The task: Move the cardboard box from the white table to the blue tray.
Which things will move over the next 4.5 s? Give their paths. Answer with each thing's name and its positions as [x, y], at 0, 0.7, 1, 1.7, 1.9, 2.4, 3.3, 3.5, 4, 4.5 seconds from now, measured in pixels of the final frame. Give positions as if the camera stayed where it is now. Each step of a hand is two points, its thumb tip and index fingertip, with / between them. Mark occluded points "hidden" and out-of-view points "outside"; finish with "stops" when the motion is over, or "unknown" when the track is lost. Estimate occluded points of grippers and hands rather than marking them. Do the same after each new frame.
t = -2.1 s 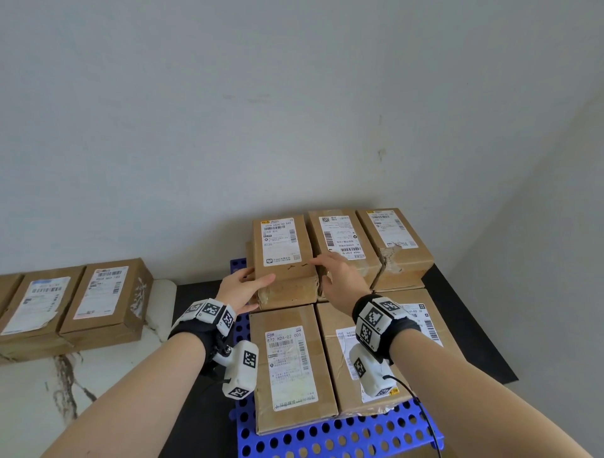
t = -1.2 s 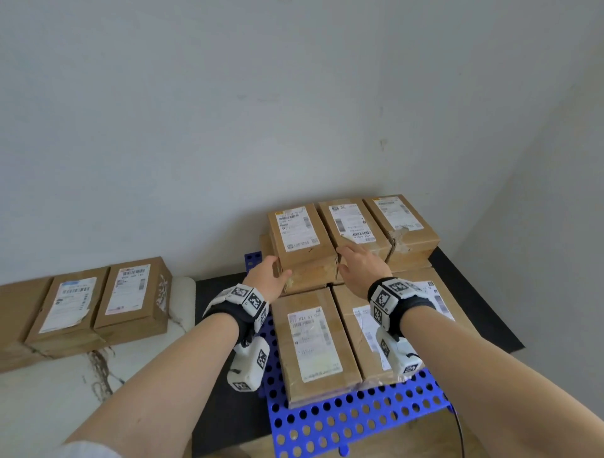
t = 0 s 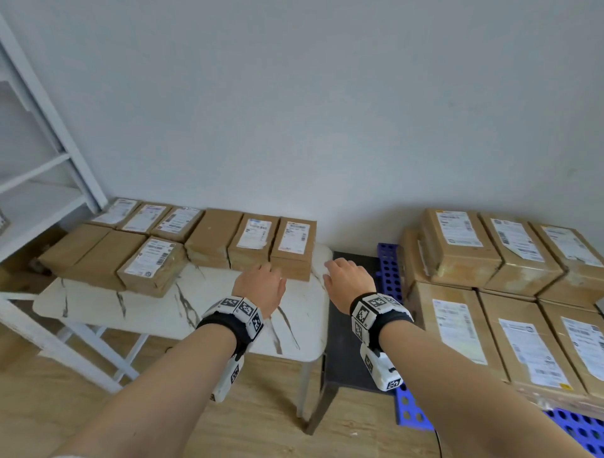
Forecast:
cardboard box with red-marked label: [294, 246] [294, 246] [293, 244] [296, 250] [297, 248] [332, 261] [553, 351] [581, 340] [593, 330] [586, 326]
left hand: [283, 275]/[277, 275] [265, 253]/[266, 253] [274, 248]/[278, 243] [270, 259]/[274, 251] [273, 259]/[276, 249] [296, 270]/[301, 253] [534, 383]/[522, 337] [574, 369]/[559, 329] outside/[584, 320] outside/[595, 326]
right hand: [326, 272]/[326, 265] [293, 256]/[295, 255] [302, 254]/[303, 243] [310, 265]/[314, 249] [310, 265]/[315, 247] [339, 297]/[353, 271] outside outside outside outside

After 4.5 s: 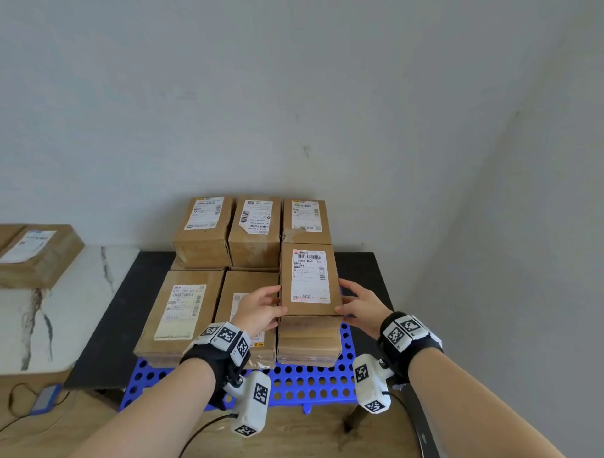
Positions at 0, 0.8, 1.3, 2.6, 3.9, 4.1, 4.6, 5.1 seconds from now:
cardboard box with torn blue-marked label: [40, 254] [40, 254] [40, 254] [38, 253] [10, 252] [10, 264] [103, 292] [200, 294]
left hand: [286, 310]/[281, 286] [229, 296]/[227, 293] [33, 318]/[40, 315] outside outside outside [37, 328]/[57, 302] [160, 320]/[170, 300]
right hand: [336, 313]/[336, 283] [292, 284]/[295, 278] [113, 296]/[128, 291] [28, 260]/[55, 253] [3, 291]/[31, 264] [8, 310]/[41, 279] [106, 343]/[137, 309] [217, 324]/[237, 301]

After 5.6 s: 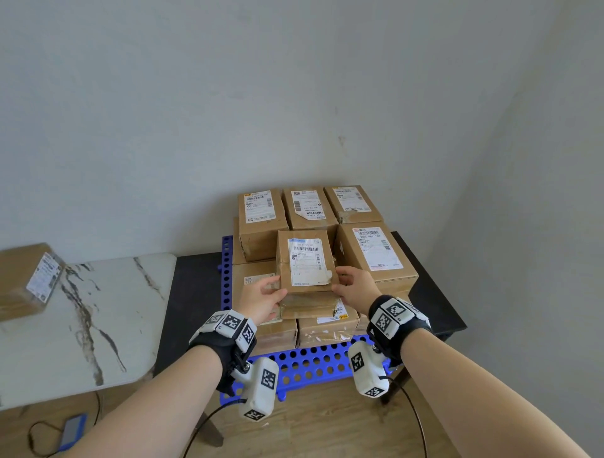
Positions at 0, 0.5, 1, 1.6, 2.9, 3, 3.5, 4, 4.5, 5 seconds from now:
cardboard box with torn blue-marked label: [307, 270] [313, 269] [319, 267] [330, 262] stops
cardboard box with plain top: [28, 279] [28, 279] [28, 279] [28, 279] [28, 279] [28, 279] [27, 280] [29, 269] [57, 258] [126, 279]
left hand: [287, 289]/[279, 274] [300, 287]/[289, 267] [306, 286]/[296, 268] [200, 287]/[196, 287] outside outside outside outside [9, 299]/[8, 274] [79, 324]/[79, 288]
right hand: [332, 288]/[334, 269] [347, 278]/[346, 258] [353, 276]/[349, 261] [265, 274]/[266, 276] [13, 282]/[21, 280] [14, 282]/[23, 277] [18, 284]/[34, 264] [25, 281]/[41, 257] [77, 283]/[86, 251] [148, 306]/[160, 268]

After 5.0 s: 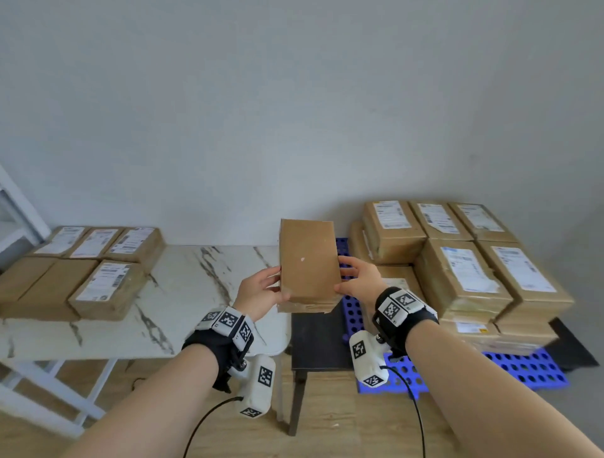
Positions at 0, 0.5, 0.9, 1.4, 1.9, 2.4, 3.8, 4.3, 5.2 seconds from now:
cardboard box with plain top: [309, 264] [389, 292] [402, 285] [411, 279] [411, 279] [405, 270] stops
tape-wrapped cardboard box with large label: [108, 289] [108, 289] [108, 289] [108, 289] [108, 289] [108, 289] [108, 289] [123, 290] [170, 276]
left hand: [289, 295]/[279, 266] [375, 323]/[361, 291] [393, 310]/[380, 283] [403, 301]/[390, 276] [402, 298]/[389, 276] [333, 297]/[325, 295] [54, 298]/[66, 297] [71, 291]/[87, 284] [120, 288]/[131, 278]
right hand: [334, 290]/[335, 259] [417, 319]/[424, 289] [430, 303]/[429, 277] [438, 289]/[435, 267] [439, 290]/[436, 273] [389, 288]/[385, 282] [102, 290]/[113, 283] [116, 304]/[136, 287] [150, 299]/[174, 277]

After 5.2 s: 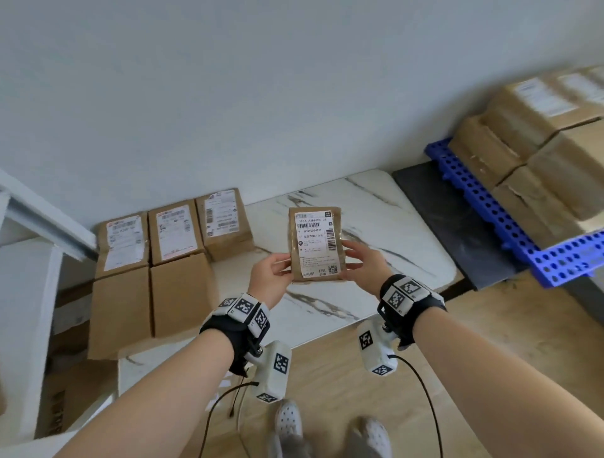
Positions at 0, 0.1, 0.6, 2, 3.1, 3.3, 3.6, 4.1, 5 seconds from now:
tape-wrapped cardboard box with large label: [316, 244] [341, 230] [508, 168] outside outside outside stops
left hand: [291, 279]/[288, 263] [320, 266]/[316, 247] [504, 219]/[492, 187] outside outside outside outside outside [383, 240]/[360, 240]
right hand: [336, 278]/[336, 244] [367, 266]/[368, 230] [566, 226]/[564, 180] outside outside outside outside outside [403, 205]/[386, 200]

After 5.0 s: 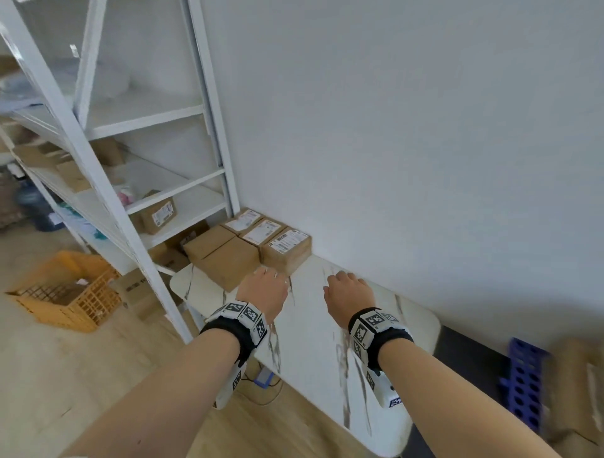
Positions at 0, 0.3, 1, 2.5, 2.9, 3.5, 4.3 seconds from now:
cardboard box with upside-down label: [287, 248] [287, 248] [287, 247] [344, 266] [430, 300] outside outside
left hand: [287, 284]/[284, 278] [268, 257]/[266, 256] [259, 240]/[267, 239] [301, 266]/[314, 258] [369, 306]/[384, 288] outside outside
right hand: [329, 286]/[333, 282] [299, 260]/[304, 262] [286, 250]/[296, 247] [337, 292]/[355, 277] [425, 354]/[455, 333] outside outside

